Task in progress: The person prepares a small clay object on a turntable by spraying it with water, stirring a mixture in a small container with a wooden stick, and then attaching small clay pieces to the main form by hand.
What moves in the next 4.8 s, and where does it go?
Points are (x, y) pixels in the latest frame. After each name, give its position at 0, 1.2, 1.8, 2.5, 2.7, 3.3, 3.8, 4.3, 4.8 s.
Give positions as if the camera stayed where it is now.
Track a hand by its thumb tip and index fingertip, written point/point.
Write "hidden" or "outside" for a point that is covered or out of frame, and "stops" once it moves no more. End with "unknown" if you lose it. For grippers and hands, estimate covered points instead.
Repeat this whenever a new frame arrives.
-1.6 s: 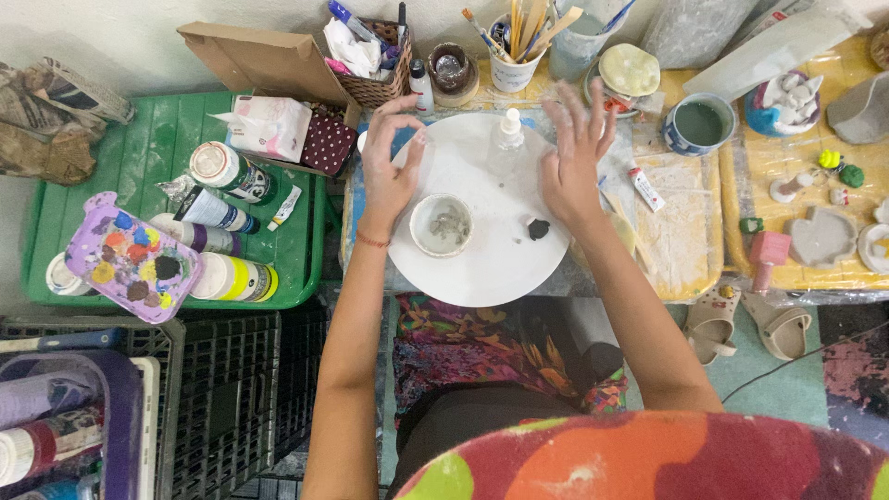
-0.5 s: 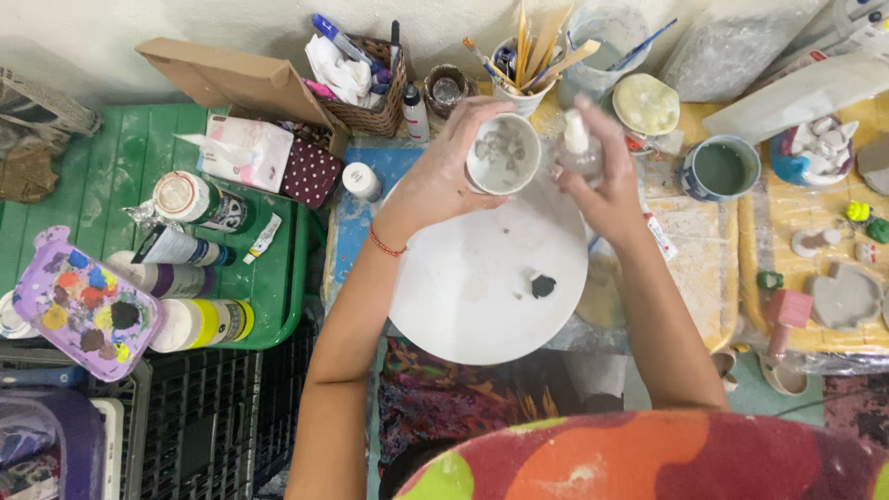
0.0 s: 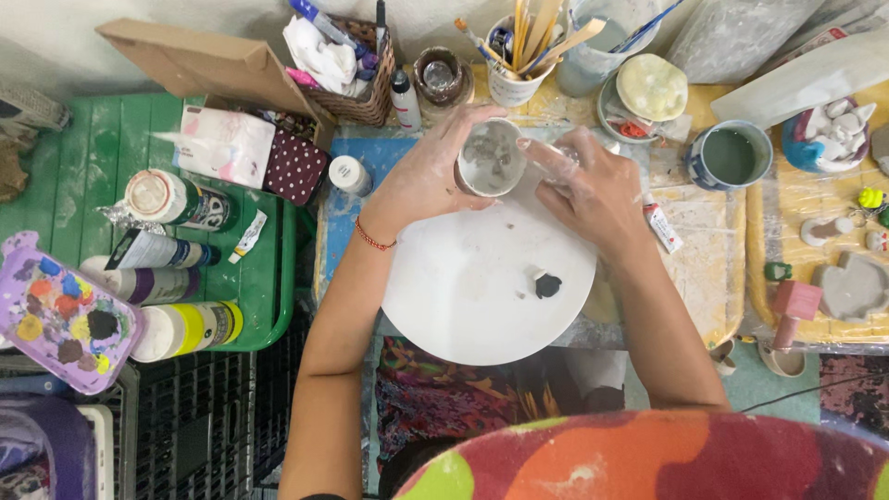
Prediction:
small clear spray bottle: (556, 162) (551, 158) (556, 156) (558, 158) (561, 156) (566, 153) (575, 164) (521, 239) (495, 240)
right hand: (540, 187)/(527, 147) (534, 172)/(511, 138) (538, 175)/(521, 142) (539, 174)/(518, 144) (543, 168)/(525, 137) (544, 169)/(536, 136) (554, 168)/(569, 127) (502, 270)/(493, 226) (634, 156)/(634, 130)

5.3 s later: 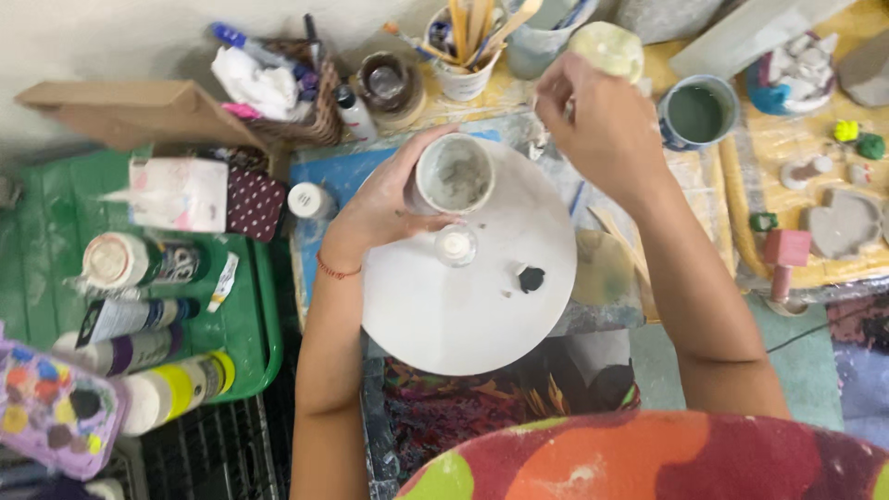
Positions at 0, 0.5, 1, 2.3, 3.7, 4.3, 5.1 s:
flat wooden stick: (615, 236) (615, 236) hidden (467, 159) (494, 161) (488, 169) (489, 171)
left hand: (462, 230)/(453, 128) (465, 226)/(457, 124) (462, 235)/(467, 139) (454, 226)/(447, 127) (455, 227)/(449, 128) (455, 211)/(448, 124) (450, 214)/(449, 125)
right hand: (541, 95)/(550, 87) (611, 217)/(633, 210) (627, 192)/(646, 186) (500, 114)/(496, 155) (449, 155)/(447, 156) (453, 166)/(455, 178) (453, 178)/(464, 171)

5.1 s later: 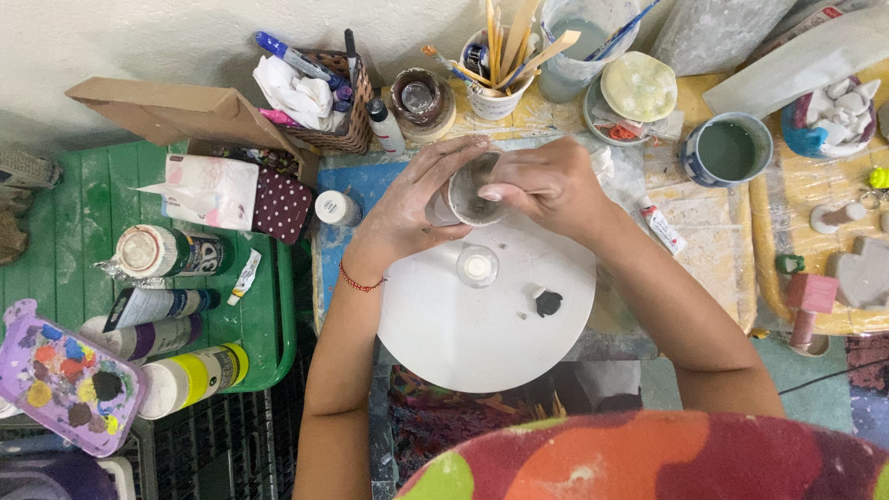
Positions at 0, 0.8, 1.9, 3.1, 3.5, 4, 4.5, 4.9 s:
small clay-stained cup: (472, 190) (472, 174) (453, 155) (462, 196) stops
flat wooden stick: (520, 193) (520, 209) (486, 197) (542, 149) (527, 158) stops
small lump of wet gray clay: hidden hidden hidden (481, 171) (466, 181) (468, 179) (461, 175) (457, 172)
left hand: (475, 229)/(484, 144) (466, 217)/(474, 138) (464, 199)/(440, 118) (478, 220)/(470, 144) (466, 198)/(459, 165) (461, 193)/(465, 173) (459, 187)/(456, 168) (453, 186)/(454, 172)
right hand: (482, 195)/(493, 189) (482, 213)/(505, 201) (543, 186)/(526, 225) (624, 65)/(610, 126) (594, 78)/(580, 135) (585, 77)/(575, 133) (582, 88)/(570, 145) (583, 87)/(573, 140)

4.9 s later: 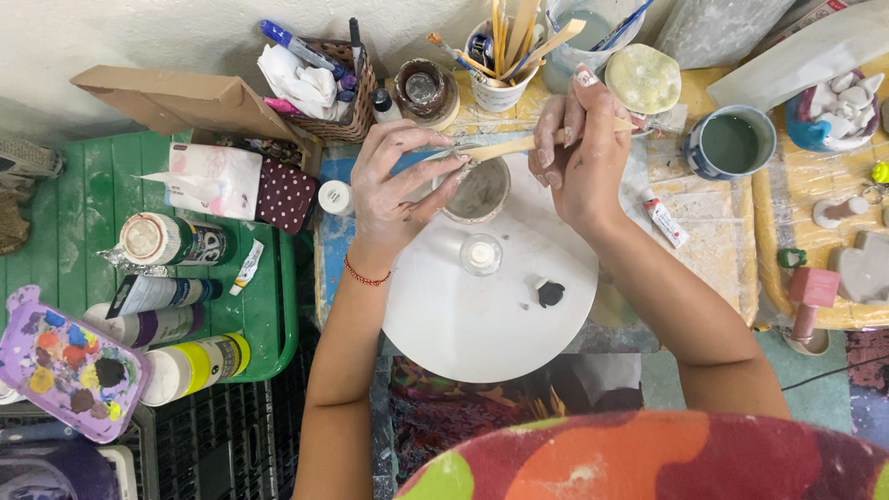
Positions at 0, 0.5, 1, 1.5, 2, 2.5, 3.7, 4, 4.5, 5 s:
flat wooden stick: (531, 143) (531, 144) (530, 145) (532, 144) (503, 168) stops
left hand: (458, 174)/(460, 159) (456, 173)/(456, 161) (457, 173)/(456, 155) (465, 185)/(456, 144) (448, 183)/(454, 153) (448, 185)/(453, 166) (461, 179)/(458, 152) (461, 181)/(458, 153) (464, 182)/(451, 146) (464, 179)/(448, 145)
right hand: (591, 75)/(580, 129) (590, 76)/(579, 135) (588, 74)/(579, 133) (593, 71)/(587, 132) (502, 116)/(516, 143) (503, 115)/(517, 102) (482, 185)/(483, 169) (488, 173)/(483, 162) (478, 187)/(481, 167) (480, 169)/(481, 160)

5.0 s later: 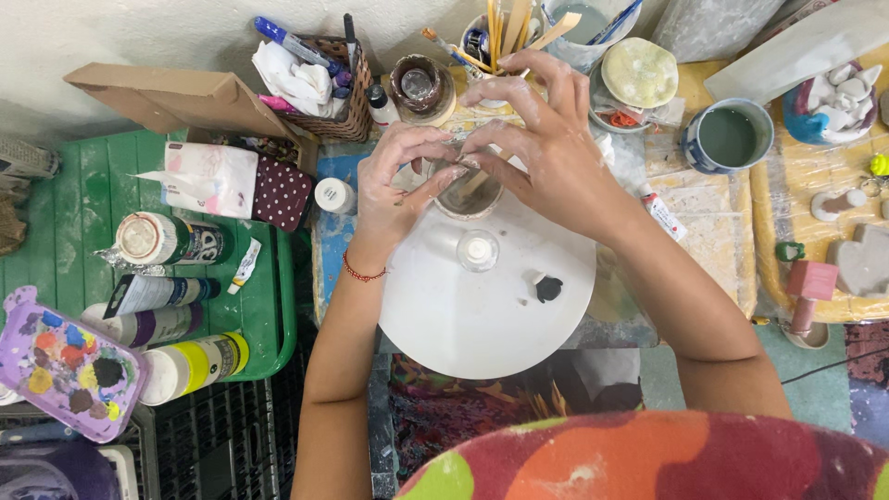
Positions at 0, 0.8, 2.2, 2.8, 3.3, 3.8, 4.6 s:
left hand: (459, 172)/(444, 138) (455, 169)/(435, 134) (459, 180)/(449, 157) (456, 175)/(444, 158) (457, 174)/(440, 153) (452, 169)/(445, 141) (447, 166)/(441, 153)
right hand: (475, 162)/(477, 152) (486, 156)/(478, 144) (477, 190)/(473, 170) (476, 181)/(470, 167) (473, 169)/(465, 163) (468, 169)/(467, 162) (468, 173)/(475, 161)

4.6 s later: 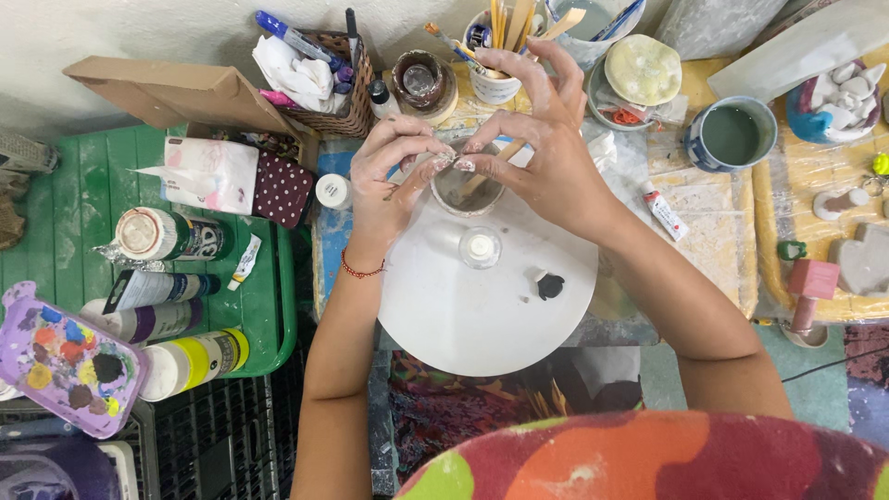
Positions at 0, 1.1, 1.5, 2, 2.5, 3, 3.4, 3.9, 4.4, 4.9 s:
small lump of wet gray clay: (456, 158) (458, 156) (456, 149) (459, 144) (455, 150) (455, 143) (456, 140) (451, 134) (454, 143) (453, 142)
left hand: (447, 162)/(441, 149) (457, 181)/(447, 147) (457, 178)/(447, 148) (448, 161)/(439, 142) (447, 154)/(444, 143) (443, 157)/(434, 146) (440, 153)/(434, 140) (436, 148)/(433, 131) (448, 161)/(442, 141) (446, 159)/(442, 144)
right hand: (468, 169)/(475, 157) (467, 163)/(481, 145) (467, 156)/(470, 144) (473, 149)/(482, 142) (465, 168)/(470, 148) (471, 160)/(478, 138) (474, 154)/(479, 134) (479, 150)/(475, 129) (470, 155)/(474, 143) (463, 163)/(476, 138)

